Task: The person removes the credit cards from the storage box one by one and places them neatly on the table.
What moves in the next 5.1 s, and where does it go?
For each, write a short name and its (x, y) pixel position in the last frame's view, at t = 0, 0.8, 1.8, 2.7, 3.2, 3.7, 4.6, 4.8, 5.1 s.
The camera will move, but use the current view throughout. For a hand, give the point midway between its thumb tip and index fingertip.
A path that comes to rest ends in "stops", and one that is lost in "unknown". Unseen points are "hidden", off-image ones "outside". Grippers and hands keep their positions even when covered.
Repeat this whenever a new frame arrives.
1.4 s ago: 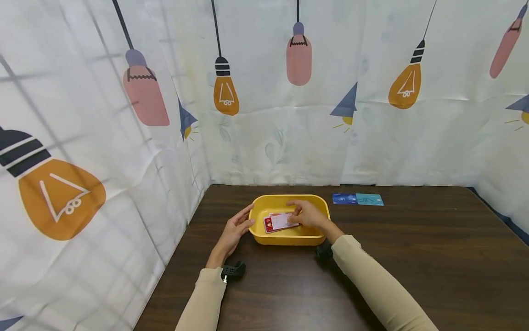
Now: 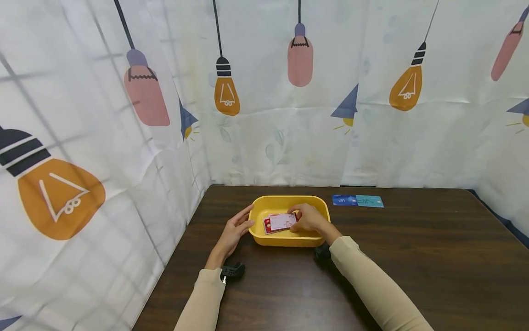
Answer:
pale pink card: (283, 222) (283, 222) (283, 214) (282, 210) (282, 205) (297, 200) (323, 198) (328, 197) (332, 197)
right hand: (281, 224) (281, 224) (280, 214) (280, 210) (280, 204) (296, 199) (324, 197) (328, 197) (333, 197)

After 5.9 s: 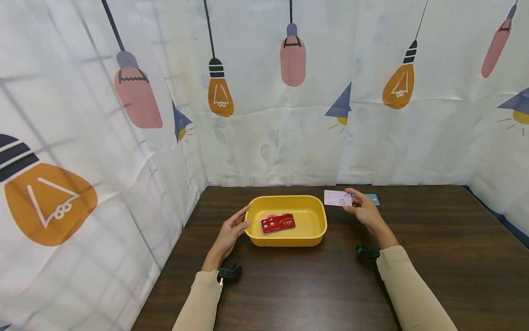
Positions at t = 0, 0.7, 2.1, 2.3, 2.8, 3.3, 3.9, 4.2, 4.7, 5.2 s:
pale pink card: (338, 198) (343, 209) stops
right hand: (338, 199) (343, 209) (346, 214) (345, 213) (345, 213) (346, 212) (346, 212) (343, 206) (320, 196) (296, 204)

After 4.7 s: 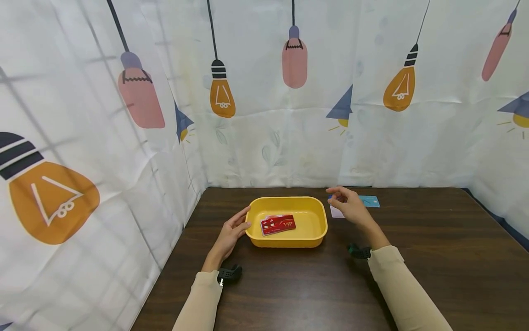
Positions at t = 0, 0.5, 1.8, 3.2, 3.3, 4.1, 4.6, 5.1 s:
red VIP card: (279, 224) (279, 224) (279, 224) (279, 224) (278, 224) (280, 221) (281, 215) (279, 211)
right hand: (321, 197) (297, 205) (275, 212) (279, 226) (280, 226) (280, 224) (279, 215) (276, 211)

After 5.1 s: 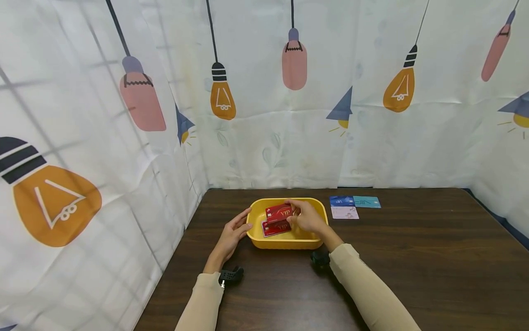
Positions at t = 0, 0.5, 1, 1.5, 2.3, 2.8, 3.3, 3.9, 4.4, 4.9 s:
red VIP card: (279, 212) (280, 207) (281, 205) (295, 205) (328, 204) (342, 203) (358, 206) (369, 212) (374, 215) (375, 216)
right hand: (277, 212) (278, 207) (280, 205) (294, 205) (331, 205) (343, 203) (358, 206) (371, 211) (376, 214) (377, 216)

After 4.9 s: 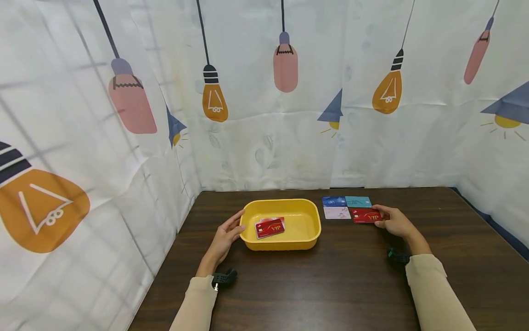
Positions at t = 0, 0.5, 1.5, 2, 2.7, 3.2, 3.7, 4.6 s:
right hand: (369, 216) (367, 217) (366, 216) (365, 215) (366, 214) (367, 214) (366, 202) (300, 210)

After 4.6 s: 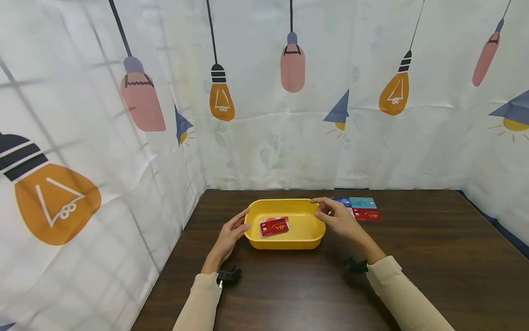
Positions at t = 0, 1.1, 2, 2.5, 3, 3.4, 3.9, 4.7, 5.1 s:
red VIP card: (274, 227) (274, 227) (274, 227) (274, 227) (274, 227) (274, 226) (274, 224) (275, 219) (275, 216)
right hand: (305, 209) (269, 213) (272, 226) (274, 228) (274, 229) (273, 228) (274, 225) (274, 217) (274, 214)

